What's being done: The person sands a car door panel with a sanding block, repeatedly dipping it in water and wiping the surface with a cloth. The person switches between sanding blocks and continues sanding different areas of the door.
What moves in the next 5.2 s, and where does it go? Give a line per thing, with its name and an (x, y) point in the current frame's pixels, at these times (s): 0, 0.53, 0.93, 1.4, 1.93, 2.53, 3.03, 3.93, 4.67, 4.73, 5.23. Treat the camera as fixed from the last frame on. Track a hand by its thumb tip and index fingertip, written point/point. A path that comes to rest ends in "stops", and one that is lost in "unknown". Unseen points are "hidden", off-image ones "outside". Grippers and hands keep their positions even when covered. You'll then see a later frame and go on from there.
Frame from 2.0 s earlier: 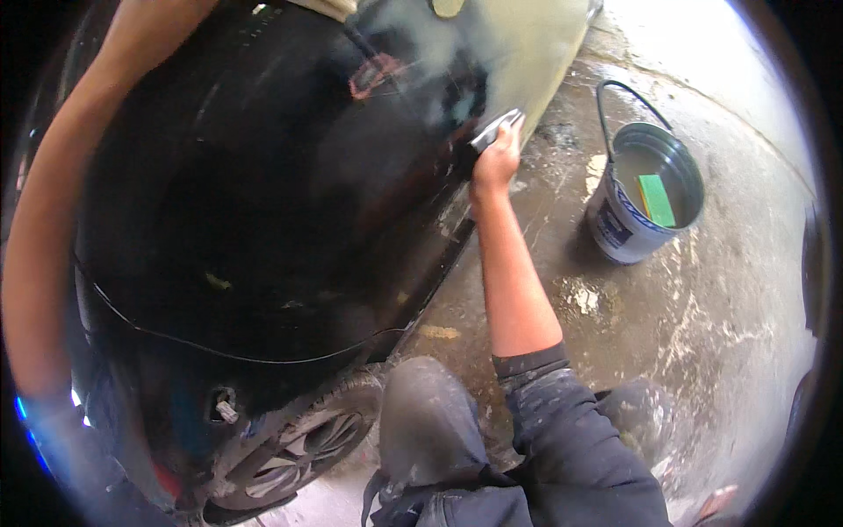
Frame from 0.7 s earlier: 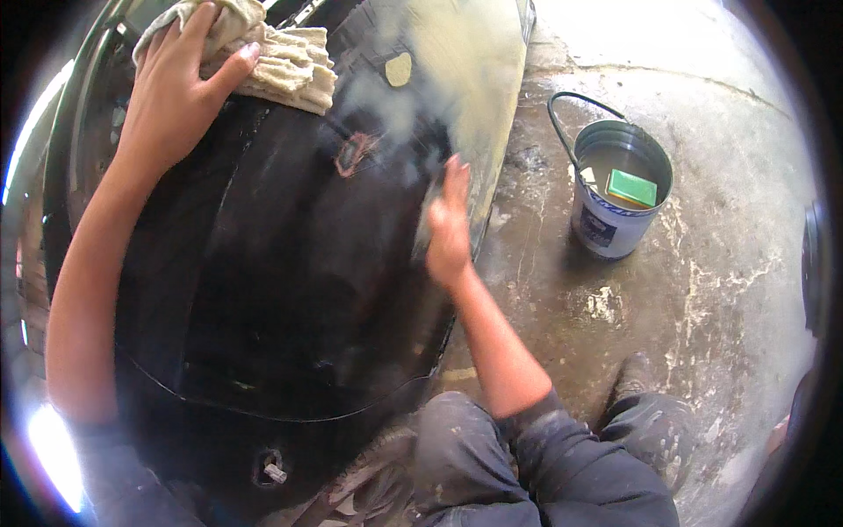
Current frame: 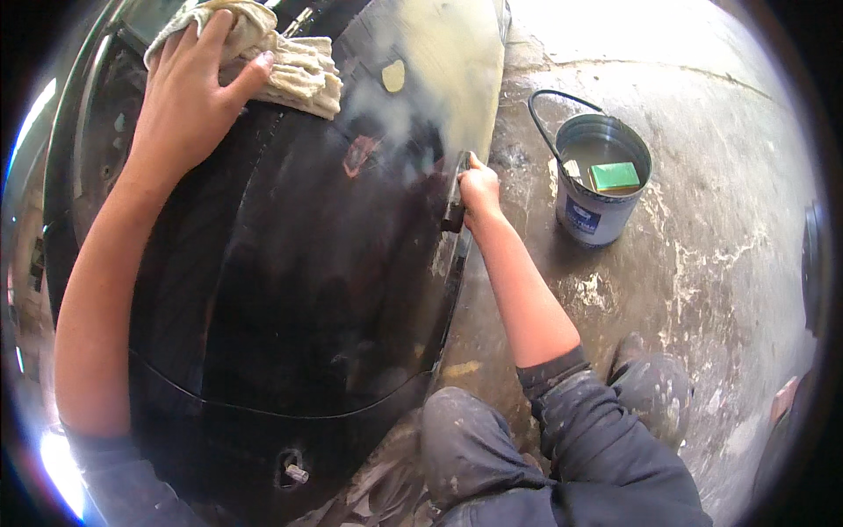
dark sanding block: (457, 192) (442, 210) (463, 181) (451, 220) (448, 235) (467, 190) (431, 227) (434, 217) (437, 250) (455, 237) (462, 218)
beige cloth: (261, 58) (253, 57) (241, 59) (244, 59) (240, 63) (250, 54) (256, 64) (254, 62) (263, 64) (260, 61) (257, 58)
left hand: (256, 61)/(221, 16) (240, 57)/(205, 11) (230, 56)/(196, 15) (230, 50)/(198, 15) (227, 55)/(192, 15) (233, 50)/(201, 1) (225, 55)/(203, 14) (234, 53)/(202, 5) (248, 55)/(218, 8) (249, 57)/(217, 9) (243, 57)/(210, 7)
right hand: (458, 176)/(465, 153) (435, 206)/(442, 190) (449, 176)/(456, 165) (444, 204)/(453, 195) (445, 216)/(451, 205) (457, 187)/(461, 182) (430, 206)/(440, 193) (433, 203)/(440, 190) (447, 224)/(453, 219) (451, 220)/(456, 216) (460, 220)/(462, 219)

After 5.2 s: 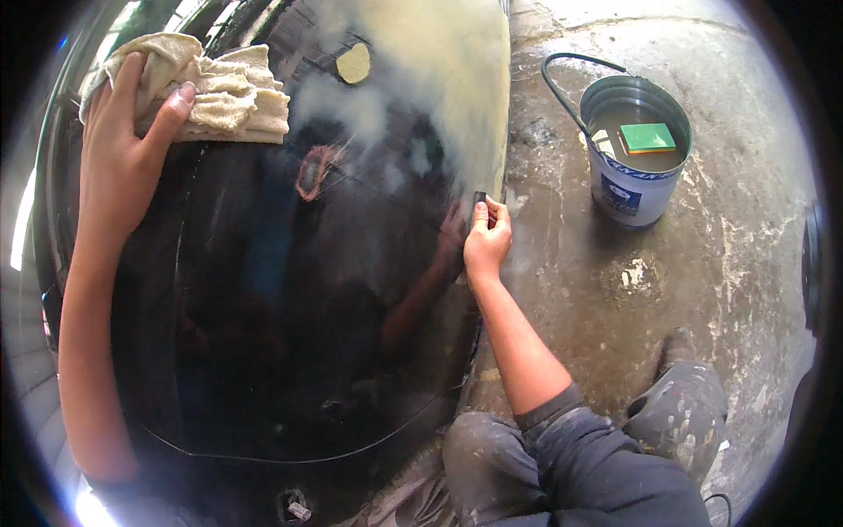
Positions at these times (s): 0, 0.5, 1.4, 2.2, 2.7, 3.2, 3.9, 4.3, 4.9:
dark sanding block: (481, 212) (455, 282) (467, 262) (480, 240) (468, 251) (468, 237) (480, 201) (469, 223) (469, 233)
beige cloth: (198, 90) (202, 94) (217, 83) (213, 83) (203, 87) stops
left hand: (177, 96)/(139, 57) (176, 99)/(137, 61) (191, 83)/(152, 43) (175, 90)/(136, 47) (182, 89)/(141, 47) (180, 92)/(140, 55) (183, 89)/(144, 47) (178, 98)/(140, 57) (179, 92)/(142, 50)
right hand: (478, 215)/(481, 212) (462, 256)/(467, 249) (466, 246)/(470, 242) (477, 229)/(481, 227) (473, 227)/(476, 226) (472, 212)/(479, 211) (475, 189)/(479, 190) (471, 199)/(477, 199) (470, 218)/(474, 218)

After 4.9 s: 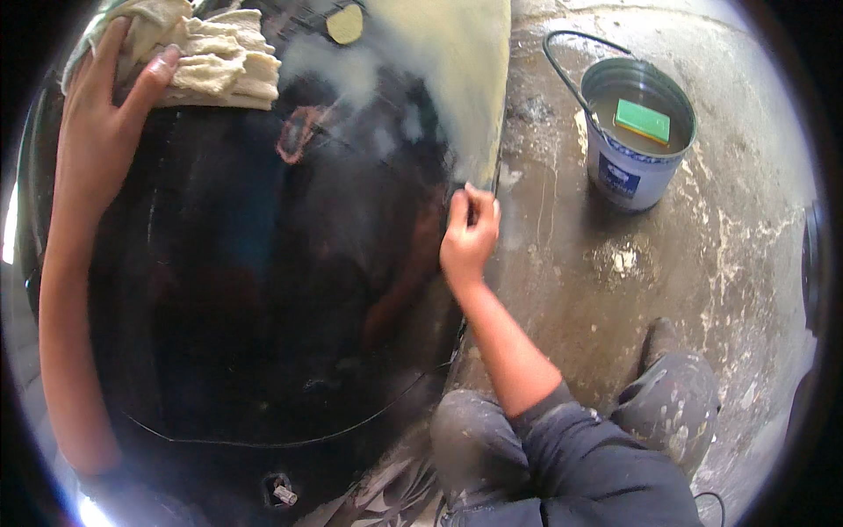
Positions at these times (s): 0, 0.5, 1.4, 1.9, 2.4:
dark sanding block: (462, 206) (470, 210) (458, 256) (455, 251) (454, 266)
right hand: (463, 190)/(467, 191) (468, 205)/(475, 204) (457, 250)/(475, 232) (455, 246)/(476, 230) (454, 259)/(475, 244)

